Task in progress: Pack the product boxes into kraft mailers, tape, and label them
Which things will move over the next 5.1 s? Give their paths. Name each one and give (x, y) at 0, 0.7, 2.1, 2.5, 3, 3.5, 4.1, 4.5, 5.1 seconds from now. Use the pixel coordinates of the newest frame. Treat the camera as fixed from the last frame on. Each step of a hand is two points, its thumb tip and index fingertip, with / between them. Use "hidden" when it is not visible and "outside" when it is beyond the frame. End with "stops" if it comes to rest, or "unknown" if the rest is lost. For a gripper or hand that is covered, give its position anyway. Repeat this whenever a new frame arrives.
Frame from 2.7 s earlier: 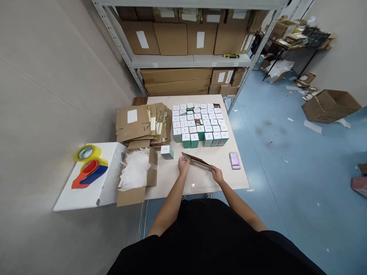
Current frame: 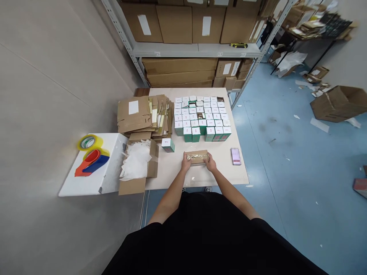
small kraft mailer box: (197, 157) (198, 160) (191, 161) stops
orange and blue tape dispenser: (92, 162) (92, 162) (92, 162) (92, 162) (92, 162) (92, 162) (92, 162) (98, 164) (120, 158)
left hand: (193, 159)/(185, 151) (194, 161)/(187, 153) (184, 160)/(179, 155) (183, 159)/(178, 155) (181, 145)/(176, 139) (142, 145)/(138, 137) (68, 178)/(61, 171) (61, 187)/(56, 180) (76, 174)/(76, 168)
right hand: (204, 159)/(208, 153) (204, 162)/(207, 157) (201, 160)/(202, 158) (201, 159)/(201, 156) (204, 141)/(204, 134) (164, 136)/(163, 128) (94, 162)/(89, 156) (102, 170)/(98, 165) (122, 166)/(123, 157)

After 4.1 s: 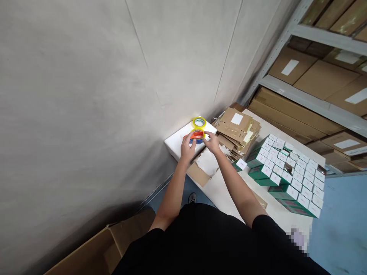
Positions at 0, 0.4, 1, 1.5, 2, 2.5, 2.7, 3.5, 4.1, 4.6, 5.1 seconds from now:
orange and blue tape dispenser: (197, 137) (195, 137) (214, 147) (269, 189) (292, 215) (289, 216) (287, 216) (273, 208) (262, 201) (259, 199) (259, 199)
left hand: (195, 139)/(194, 131) (185, 140)/(186, 134) (198, 140)/(200, 135) (266, 174)/(263, 172) (305, 205)/(292, 203) (297, 202)/(290, 201) (293, 193)/(288, 193) (258, 181)/(253, 179) (241, 183)/(239, 184) (239, 185)/(238, 186) (240, 189)/(237, 184)
right hand: (203, 138)/(202, 131) (193, 143)/(193, 138) (211, 154)/(215, 148) (266, 193)/(272, 187) (288, 221)/(291, 212) (289, 222)/(287, 219) (286, 221)/(285, 220) (274, 207)/(275, 214) (259, 199)/(265, 205) (255, 196)/(261, 202) (256, 195)/(262, 202)

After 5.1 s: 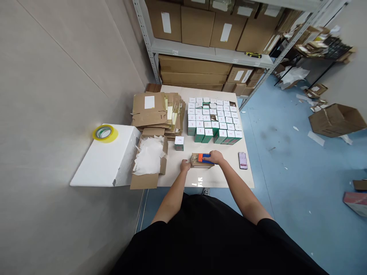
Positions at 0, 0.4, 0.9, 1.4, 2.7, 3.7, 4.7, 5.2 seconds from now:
small kraft mailer box: (201, 160) (201, 160) (201, 161) (202, 160) (211, 161) (202, 161) stops
orange and blue tape dispenser: (206, 158) (204, 158) (207, 157) (214, 157) (227, 156) (228, 159) (226, 164) (228, 166)
left hand: (193, 161)/(190, 159) (195, 163)/(195, 153) (195, 163)/(194, 153) (196, 163)/(195, 153) (206, 170)/(206, 155) (193, 167)/(198, 154) (192, 167)/(196, 154) (194, 169)/(195, 153)
right hand: (202, 158)/(210, 158) (201, 159)/(208, 157) (202, 159)/(210, 156) (210, 159)/(217, 155) (223, 157)/(230, 158) (224, 161)/(230, 160) (222, 167)/(225, 164) (217, 161)/(216, 162)

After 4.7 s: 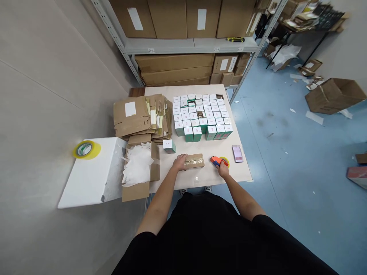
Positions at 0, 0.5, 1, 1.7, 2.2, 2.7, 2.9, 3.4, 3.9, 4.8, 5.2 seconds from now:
left hand: (185, 170)/(188, 156) (187, 172)/(187, 154) (186, 160)/(179, 154) (187, 165)/(183, 161) (187, 166)/(183, 158) (186, 172)/(185, 164) (183, 165)/(182, 158) (192, 167)/(193, 165) (193, 174)/(195, 169) (192, 169)/(191, 163) (194, 167)/(191, 165)
right hand: (216, 165)/(219, 161) (210, 160)/(209, 161) (198, 160)/(201, 164) (203, 163)/(204, 160) (204, 164)/(204, 155) unknown

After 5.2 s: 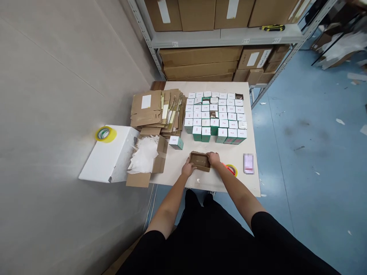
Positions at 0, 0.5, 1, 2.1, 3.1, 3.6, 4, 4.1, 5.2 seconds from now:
green and white product box: (176, 142) (176, 142) (176, 142) (174, 143) (196, 145) (204, 158) stops
right hand: (208, 156)/(206, 155) (207, 169)/(207, 160) (208, 169)/(208, 169) (173, 142)/(175, 138) (200, 150)/(206, 147) (210, 163)/(215, 158) (210, 164)/(212, 160) (209, 164)/(213, 160) (207, 162)/(211, 164)

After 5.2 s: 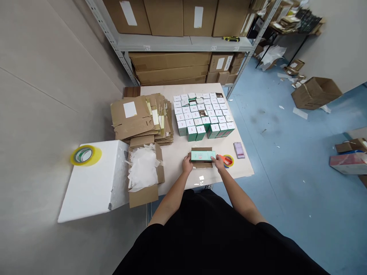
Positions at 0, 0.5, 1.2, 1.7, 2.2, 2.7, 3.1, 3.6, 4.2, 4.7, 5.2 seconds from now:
small kraft mailer box: (202, 160) (200, 159) (197, 156) (200, 156) (199, 157) (198, 156) (198, 156) (198, 156) (197, 156) (198, 150) (199, 150)
green and white product box: (203, 156) (201, 156) (197, 155) (200, 155) (198, 158) (197, 156) (198, 155) (199, 155) (198, 155) (199, 148) (199, 149)
right hand: (210, 156)/(213, 158) (208, 157)/(211, 160) (206, 155)/(207, 157) (210, 154)/(209, 157) (208, 155)/(208, 156) (206, 151)/(205, 151) (209, 151)/(209, 152) (202, 156)/(208, 151) (199, 158)/(207, 150) (192, 159)/(201, 149) (192, 157)/(200, 149)

